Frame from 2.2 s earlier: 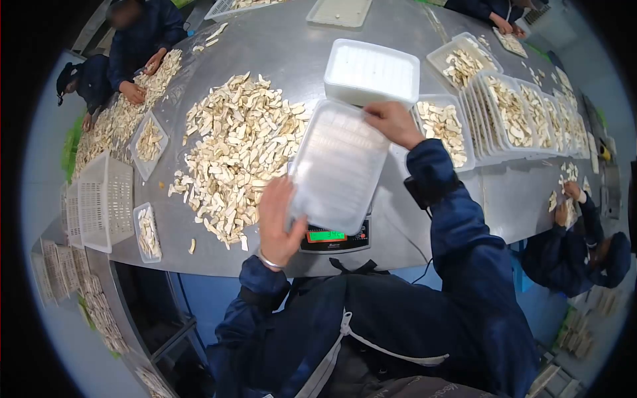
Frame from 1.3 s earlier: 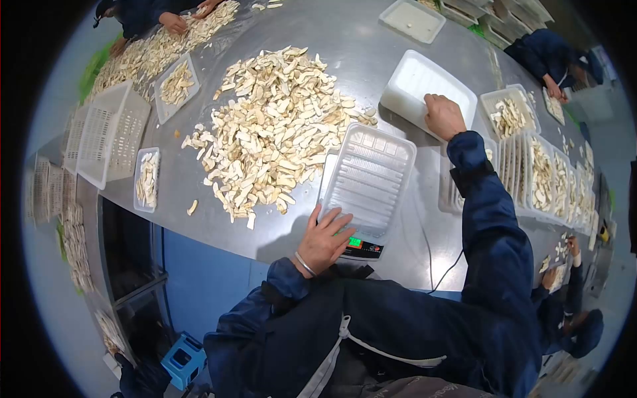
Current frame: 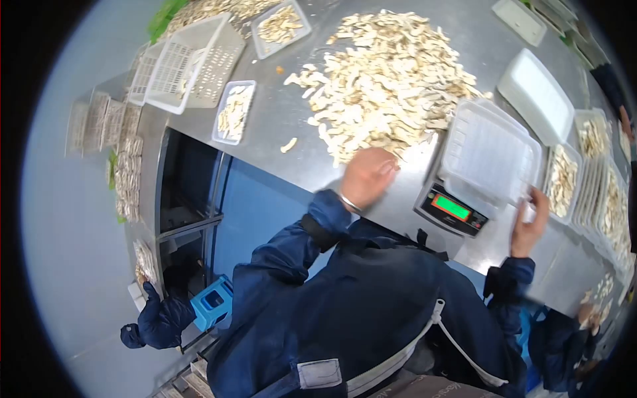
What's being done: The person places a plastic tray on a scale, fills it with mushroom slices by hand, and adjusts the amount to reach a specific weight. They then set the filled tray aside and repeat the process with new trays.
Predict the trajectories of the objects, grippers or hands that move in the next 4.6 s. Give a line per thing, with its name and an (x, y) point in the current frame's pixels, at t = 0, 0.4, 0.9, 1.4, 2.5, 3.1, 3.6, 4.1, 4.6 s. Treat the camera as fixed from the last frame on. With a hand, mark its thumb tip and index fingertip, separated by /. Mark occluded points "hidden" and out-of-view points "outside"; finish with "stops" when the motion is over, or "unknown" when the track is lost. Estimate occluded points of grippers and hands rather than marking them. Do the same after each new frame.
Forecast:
clear plastic tray: (492, 154) (493, 158) (493, 158) (493, 158) (493, 158) (493, 158) (471, 147) (474, 160) (474, 155)
clear plastic tray: (234, 111) (234, 111) (236, 106) (405, 90) (512, 141) (551, 104) (547, 97) stops
clear plastic tray: hidden hidden hidden hidden hidden hidden hidden (554, 172) (492, 164)
batch of mushroom slices: (234, 111) (234, 111) (237, 106) (407, 94) (506, 169) (490, 161) (473, 149) (474, 159) (454, 144)
left hand: (384, 169)/(386, 160) (231, 142)/(240, 146) (231, 135)/(235, 137) (339, 116)/(340, 115) (460, 114)/(458, 100) (444, 147)/(439, 135) (423, 142)/(424, 132) (429, 147)/(431, 139) (353, 140)/(336, 102)
right hand: (520, 202)/(531, 190) (512, 237)/(517, 229) (484, 223)/(494, 214) (484, 219)/(491, 207) (553, 177)/(560, 173) (574, 138)/(567, 141) (513, 190)/(516, 183) (585, 195)/(588, 188) (521, 147)/(523, 126)

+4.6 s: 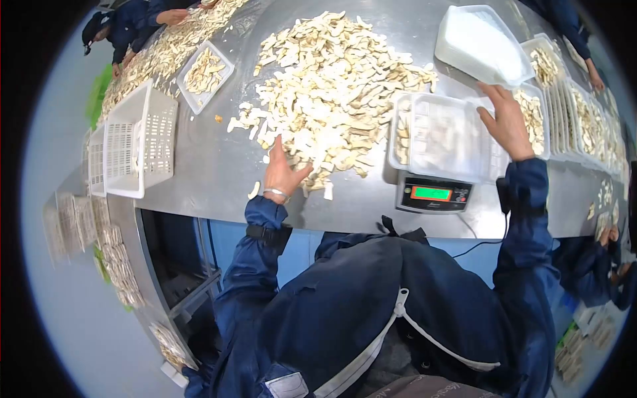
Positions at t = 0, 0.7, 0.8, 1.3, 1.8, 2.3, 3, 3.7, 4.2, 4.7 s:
handful of mushroom slices: hidden (321, 128) (319, 112) (319, 107) (316, 107) (307, 106) (470, 127) (462, 139) stops
left hand: (312, 166)/(282, 134) (307, 134)/(281, 91) (307, 118)/(281, 82) (289, 115)/(287, 69) (304, 119)/(304, 85) (298, 119)/(295, 86) (469, 156)/(487, 112) (319, 136)/(313, 105) (306, 148)/(308, 135) (300, 131)/(292, 109)
right hand: (480, 112)/(476, 89) (336, 139)/(338, 105) (331, 121)/(333, 88) (331, 124)/(342, 86) (309, 115)/(315, 83) (304, 118)/(308, 84) (492, 158)/(498, 120) (505, 199)/(500, 172) (480, 221)/(476, 208) (492, 207)/(494, 194)

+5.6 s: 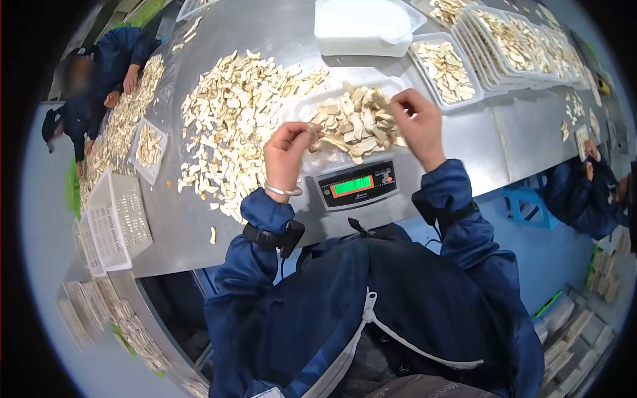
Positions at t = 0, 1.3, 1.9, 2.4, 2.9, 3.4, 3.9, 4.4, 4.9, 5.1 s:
handful of mushroom slices: (356, 121) (373, 121) (361, 125) (361, 125) (361, 125) (364, 122) stops
mushroom slice: hidden hidden hidden hidden hidden hidden (415, 94) (405, 101) (356, 117) hidden
mushroom slice: hidden hidden hidden hidden hidden hidden hidden (329, 122) (287, 175) (210, 168)
left hand: (309, 137)/(314, 128) (350, 133)/(365, 122) (304, 112)/(325, 110) (222, 145)/(207, 137) (329, 155)/(328, 146) (371, 129)/(357, 122) (365, 123)/(355, 120) (330, 125)/(329, 117) (275, 146)/(302, 159) (202, 159)/(211, 151)
right hand: (390, 107)/(393, 104) (386, 113)/(388, 93) (376, 90)/(369, 83) (429, 96)/(425, 89) (392, 112)/(384, 97) (380, 98)/(377, 92) (423, 90)/(416, 82) (414, 95)/(406, 88) (361, 129)/(357, 109) (435, 135)/(432, 123)

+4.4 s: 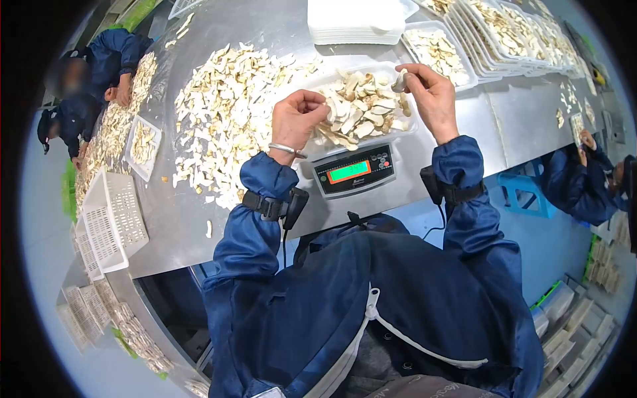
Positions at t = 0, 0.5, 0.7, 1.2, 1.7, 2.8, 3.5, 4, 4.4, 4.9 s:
mushroom slice: (400, 82) (351, 96) hidden hidden hidden hidden hidden hidden hidden hidden
mushroom slice: (324, 105) (283, 158) (204, 156) hidden hidden hidden hidden hidden hidden hidden
left hand: (325, 108)/(324, 101) (270, 129)/(297, 142) (196, 147)/(206, 139) (226, 144)/(228, 138) (274, 148)/(271, 137) (280, 180)/(284, 176) (262, 150)/(261, 147) (250, 137)/(240, 122) (348, 147)/(341, 83) (356, 125)/(340, 70)
right hand: (409, 76)/(401, 69) (357, 107)/(352, 88) (431, 113)/(428, 102) (446, 145)/(443, 139) (443, 150)/(441, 146) (437, 155)/(435, 151) (436, 159)/(434, 154) (441, 151)/(441, 143) (412, 113)/(415, 104) (407, 118)/(407, 112)

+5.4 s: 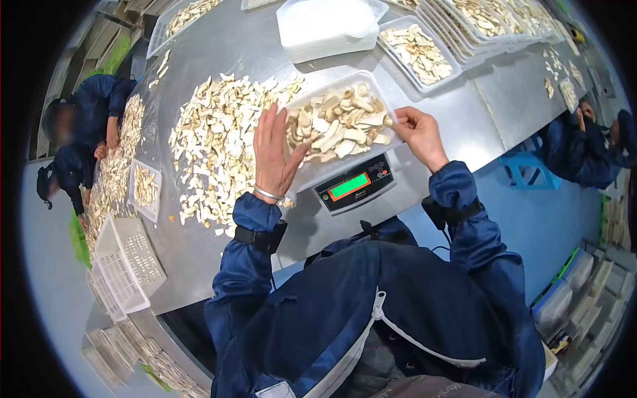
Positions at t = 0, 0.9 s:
clear plastic tray: (336, 127) (324, 132)
handful of mushroom slices: (336, 124) (324, 132)
left hand: (308, 145)/(285, 111) (276, 167)/(261, 149)

